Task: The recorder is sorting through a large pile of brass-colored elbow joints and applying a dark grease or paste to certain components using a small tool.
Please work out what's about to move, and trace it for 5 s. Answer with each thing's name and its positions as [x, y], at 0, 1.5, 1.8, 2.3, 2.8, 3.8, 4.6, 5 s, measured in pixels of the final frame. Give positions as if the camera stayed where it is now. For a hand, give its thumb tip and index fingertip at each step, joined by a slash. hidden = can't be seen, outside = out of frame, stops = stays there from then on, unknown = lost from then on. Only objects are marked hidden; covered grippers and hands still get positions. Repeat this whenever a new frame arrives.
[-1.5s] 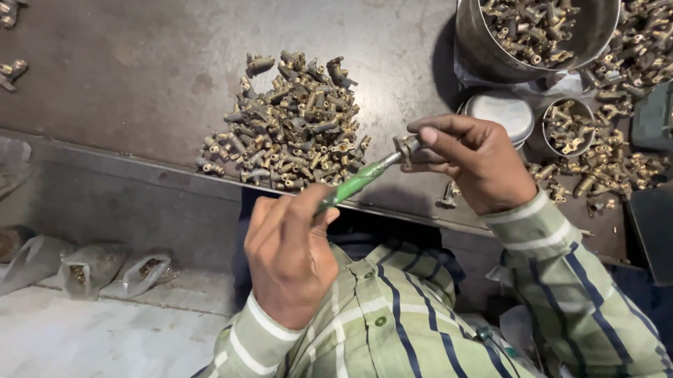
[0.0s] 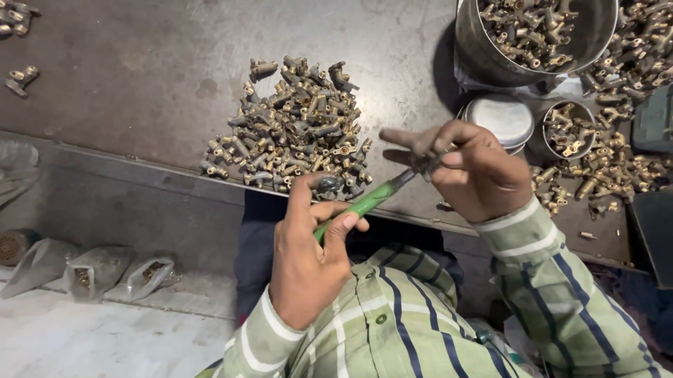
green-handled brush: [366, 203] [369, 179] [455, 117] [270, 177] [344, 160] [322, 221] [447, 232] [458, 245]
brass elbow joint: [339, 76] [339, 76] [339, 76] [340, 79] [390, 107] [347, 184] hidden hidden
left hand: [347, 210]/[330, 179] [351, 187]/[327, 137] [426, 142]/[414, 88] [262, 198]/[231, 166] [326, 179]/[302, 142] [309, 235]/[296, 209] [364, 225]/[351, 167] [366, 225]/[385, 172]
right hand: [466, 150]/[444, 149] [475, 116]/[452, 117] [456, 131]/[440, 129] [337, 69]/[348, 61] [408, 122]/[409, 106] [363, 182]/[359, 162] [425, 201]/[408, 177] [430, 208]/[408, 189]

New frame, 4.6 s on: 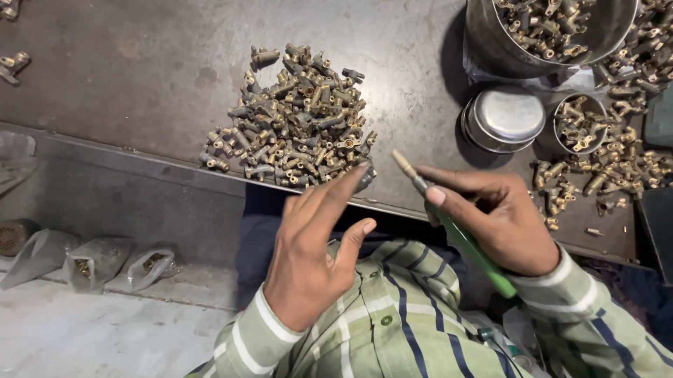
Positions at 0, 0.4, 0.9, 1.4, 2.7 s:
green-handled brush: [454, 229] [467, 243] [471, 235] [400, 173] [374, 177]
left hand: [369, 222]/[357, 163] [372, 222]/[394, 168] [392, 227]/[405, 170] [395, 225]/[355, 156] [340, 210]/[337, 180]
right hand: [432, 197]/[415, 172] [438, 204]/[415, 184] [453, 191]/[419, 178] [411, 141]/[394, 140] [451, 128]/[432, 122]

